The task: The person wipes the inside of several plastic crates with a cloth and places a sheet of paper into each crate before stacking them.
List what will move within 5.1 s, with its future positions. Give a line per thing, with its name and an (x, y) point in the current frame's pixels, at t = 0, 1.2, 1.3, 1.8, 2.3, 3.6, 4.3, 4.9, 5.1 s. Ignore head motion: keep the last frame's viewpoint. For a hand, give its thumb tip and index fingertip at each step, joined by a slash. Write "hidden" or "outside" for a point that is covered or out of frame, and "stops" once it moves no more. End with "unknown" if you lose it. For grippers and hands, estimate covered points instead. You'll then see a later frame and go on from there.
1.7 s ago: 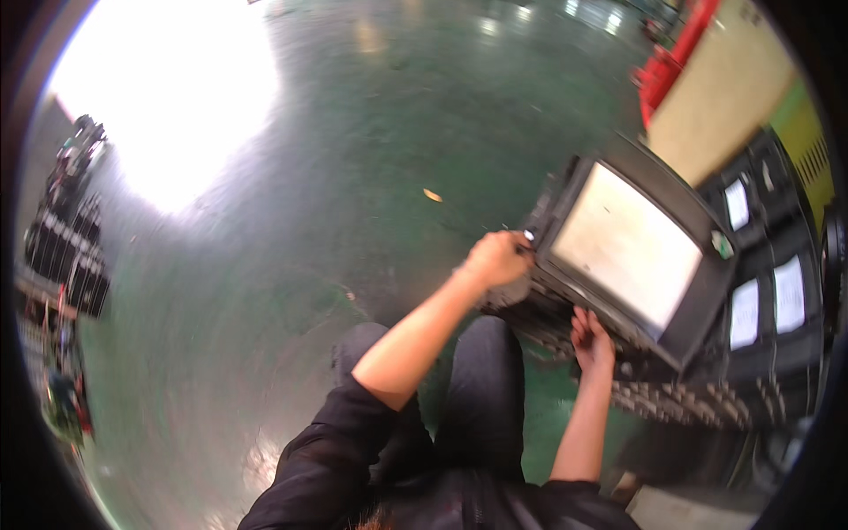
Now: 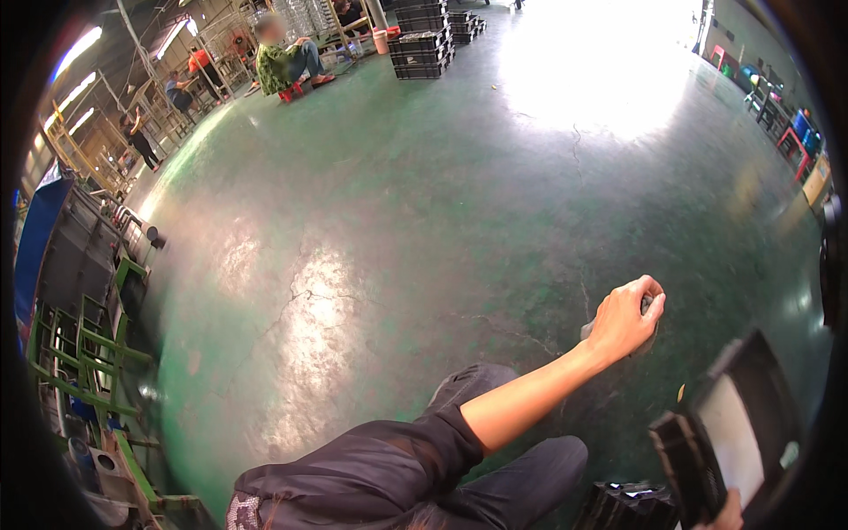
black plastic crate with green sticker: (729, 431) (567, 295) (561, 292) (575, 299) (575, 299) (592, 314) (597, 319) (569, 330) (570, 333)
white paper sheet with printed side: (731, 437) (572, 309) (569, 306) (578, 313) (578, 313) hidden hidden (574, 336) (568, 334)
grey cloth: (623, 325) (596, 295) (598, 299) (626, 360) (653, 422) (601, 415) (582, 400) (609, 426) (610, 431)
left hand: (661, 297)/(655, 294) (653, 281)/(649, 279) (655, 286)/(650, 283) (679, 369)/(677, 361) (709, 432)/(713, 411) (599, 378)/(601, 368) (608, 345)/(587, 307) (566, 337)/(566, 308) (563, 402)/(564, 391)
right hand: (714, 514)/(726, 490) (519, 444)/(516, 441) (533, 434)/(531, 431) (580, 411)/(580, 405) (608, 413)/(611, 405) (611, 400)/(639, 357) (588, 378)/(604, 366) (640, 408)/(645, 398) (648, 413)/(649, 405)

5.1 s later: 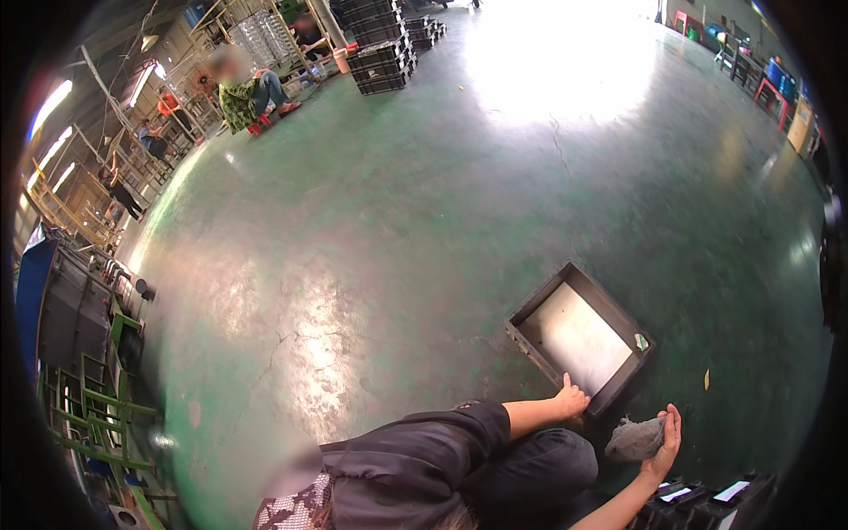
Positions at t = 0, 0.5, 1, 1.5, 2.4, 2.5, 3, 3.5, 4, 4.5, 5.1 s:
black plastic crate with green sticker: (580, 341) (580, 330) (561, 323) (581, 332) (608, 372) (608, 372) (608, 372) (608, 372) (616, 369) (609, 361) (654, 381)
white paper sheet with printed side: (578, 341) (577, 334) (566, 324) (590, 320) (602, 375) (602, 375) (595, 376) (531, 259) (521, 307) stops
grey cloth: (635, 439) (637, 438) (635, 441) (645, 438) (639, 468) (642, 486) (638, 500) (647, 479) (658, 486) (676, 469) (708, 473)
left hand: (581, 412)/(581, 399) (569, 394)/(581, 391) (609, 395)/(617, 365) (583, 365)/(603, 335) (614, 408)/(622, 399) (607, 375)/(617, 372) (608, 358)/(616, 352) (503, 248)/(503, 239) (573, 387)/(576, 373) (585, 317)/(583, 332) (642, 358)/(630, 352)
right hand: (672, 415)/(672, 405) (673, 413)/(671, 403) (668, 418)/(669, 406) (659, 407)/(683, 387) (667, 436)/(671, 437) (669, 455)/(674, 458) (661, 473)/(669, 475) (670, 449)/(675, 450) (691, 458)/(692, 460) (702, 467)/(697, 466) (766, 438)/(764, 436)

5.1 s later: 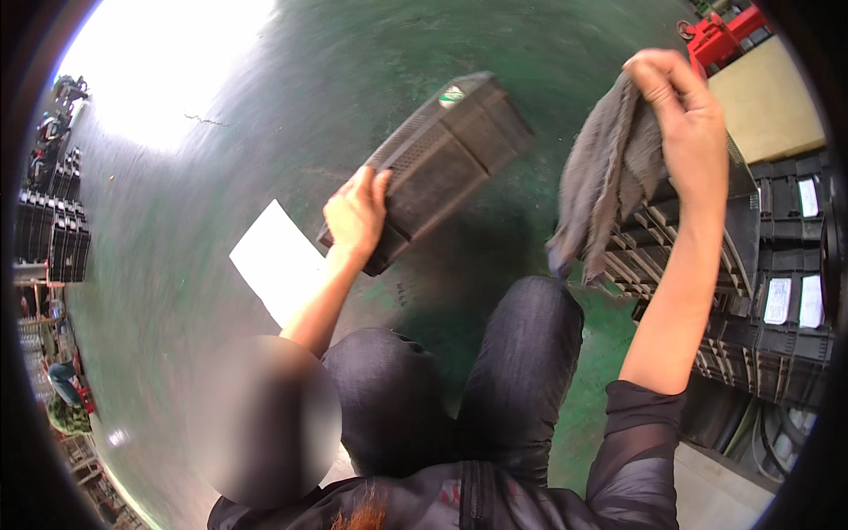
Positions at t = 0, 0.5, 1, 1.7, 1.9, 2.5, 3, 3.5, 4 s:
black plastic crate with green sticker: (431, 170) (435, 217) (407, 225) (398, 256) (398, 256) (423, 225) (421, 222) (415, 230) (414, 225)
grey cloth: (607, 179) (504, 160) (425, 167) (416, 204) (366, 190) (421, 204) (396, 221) (480, 201) (397, 220)
left hand: (388, 173)/(371, 184) (452, 240)/(442, 225) (436, 275)/(425, 264) (317, 214)/(319, 195) (326, 182)/(327, 166) (362, 239)/(347, 225) (360, 236)/(338, 221) stops
right hand: (637, 67)/(631, 69) (537, 70)/(539, 79) (457, 93)/(441, 75) (469, 144)/(449, 128) (416, 136)/(404, 130) (406, 233)/(418, 199) (394, 231)/(382, 208) (475, 207)/(482, 187) (382, 240)/(376, 216)

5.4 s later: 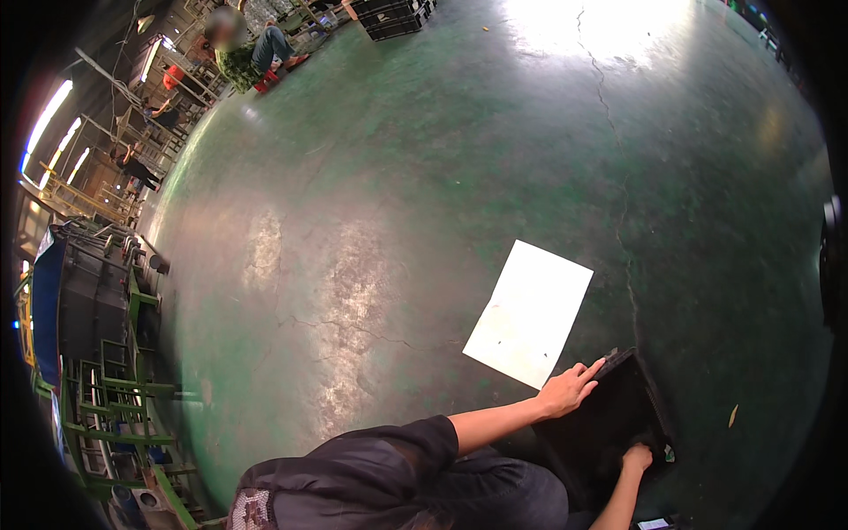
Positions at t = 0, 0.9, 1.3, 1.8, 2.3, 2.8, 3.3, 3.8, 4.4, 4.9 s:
black plastic crate with green sticker: (604, 424) (608, 420) (605, 420) (614, 424) (614, 461) (612, 453) (616, 462) (620, 457) (613, 464) (608, 473)
grey cloth: (641, 444) (572, 413) (610, 422) (614, 440) (640, 455) (632, 470) (564, 450) (628, 389) (667, 476) (581, 517)
left hand: (593, 384)/(600, 357) (593, 382)/(600, 355) (590, 381)/(597, 354) (592, 381)/(600, 355) (603, 427)/(613, 399) (601, 419)/(609, 391) (602, 409)/(609, 393) (584, 380)/(601, 390) (597, 405)/(602, 387) (599, 402)/(605, 384)
right hand: (630, 451)/(633, 451) (561, 412)/(567, 413) (600, 422)/(613, 417) (613, 446)/(615, 451) (640, 463)/(648, 454) (621, 481)/(635, 474) (559, 441)/(574, 426) (618, 390)/(632, 389) (666, 484)/(685, 478) (560, 517)/(574, 525)

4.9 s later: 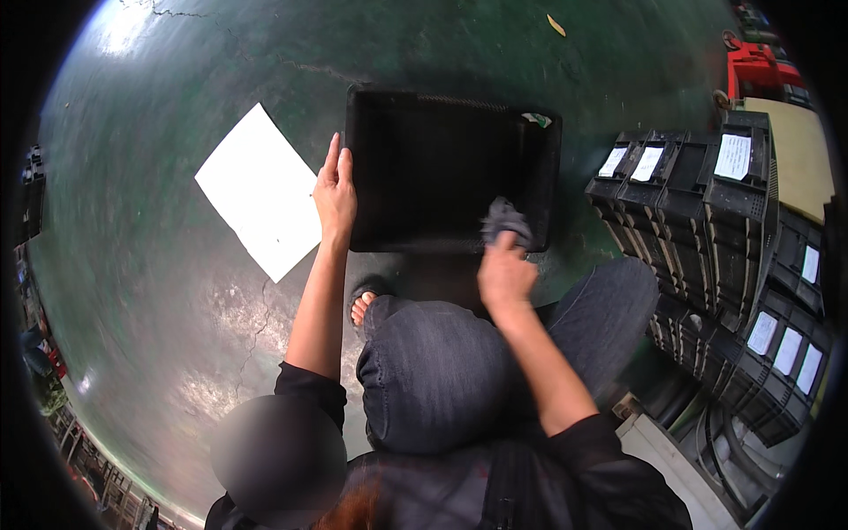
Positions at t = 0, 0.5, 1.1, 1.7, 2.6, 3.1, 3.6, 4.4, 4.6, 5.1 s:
black plastic crate with green sticker: (453, 172) (455, 174) (455, 172) (462, 170) (463, 170) (463, 170) (463, 170) (420, 41) (477, 5) (477, 5)
white paper sheet with printed side: (261, 191) (261, 191) (261, 191) (261, 191) (205, 89) (469, 149) (453, 170) (426, 52) (493, 15) (493, 15)
grey cloth: (505, 223) (489, 137) (478, 133) (448, 202) (616, 142) (666, 158) (659, 156) (653, 158) (624, 201) (610, 220)
black plastic crate with white label: (739, 199) (739, 199) (739, 199) (739, 199) (739, 199) (739, 199) (739, 199) (739, 199) (739, 199) (756, 176)
left hand: (344, 150)/(335, 134) (361, 164)/(347, 144) (360, 171)/(341, 152) (371, 168)/(350, 148) (267, 155)/(250, 159) (462, 211)/(473, 196) (453, 197)/(463, 161) (399, 89)/(405, 72) (677, 133)/(712, 99) (821, 198)/(805, 154)
right hand: (488, 246)/(511, 235) (487, 149)/(515, 135) (494, 144)/(490, 129) (451, 217)/(456, 208) (636, 129)/(613, 109) (671, 141)/(658, 126) (664, 137)/(651, 122) (655, 144)/(638, 122) (618, 172)/(603, 160) (602, 201)/(589, 190)

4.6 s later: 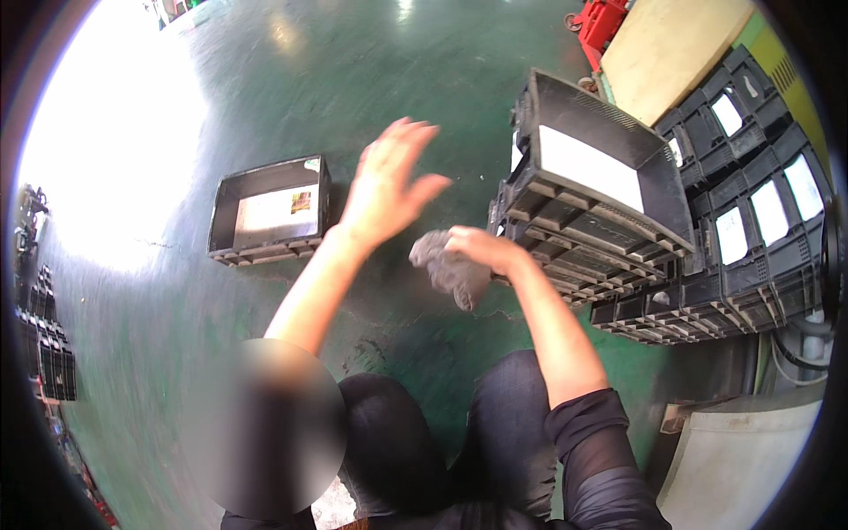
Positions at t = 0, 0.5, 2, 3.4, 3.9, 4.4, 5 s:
grey cloth: (450, 268) (468, 288) (454, 339) stops
black plastic crate with white label: (596, 172) (501, 138) (369, 251) (384, 238) (365, 273) (311, 322) (295, 326)
small white paper label: hidden hidden (385, 255) (410, 262) (586, 166) (558, 204) (569, 216)
left hand: (425, 187)/(419, 135) (448, 85)/(412, 89) (350, 154)/(349, 174) (388, 145)/(369, 158) (384, 203)/(369, 205) (259, 401)/(266, 394) (353, 337)/(337, 315)
right hand: (440, 248)/(436, 245) (450, 278)/(446, 275) (389, 225)/(395, 220) (427, 241)/(433, 236) (604, 180)/(604, 168) (576, 194)/(574, 188) (484, 241)/(480, 236)

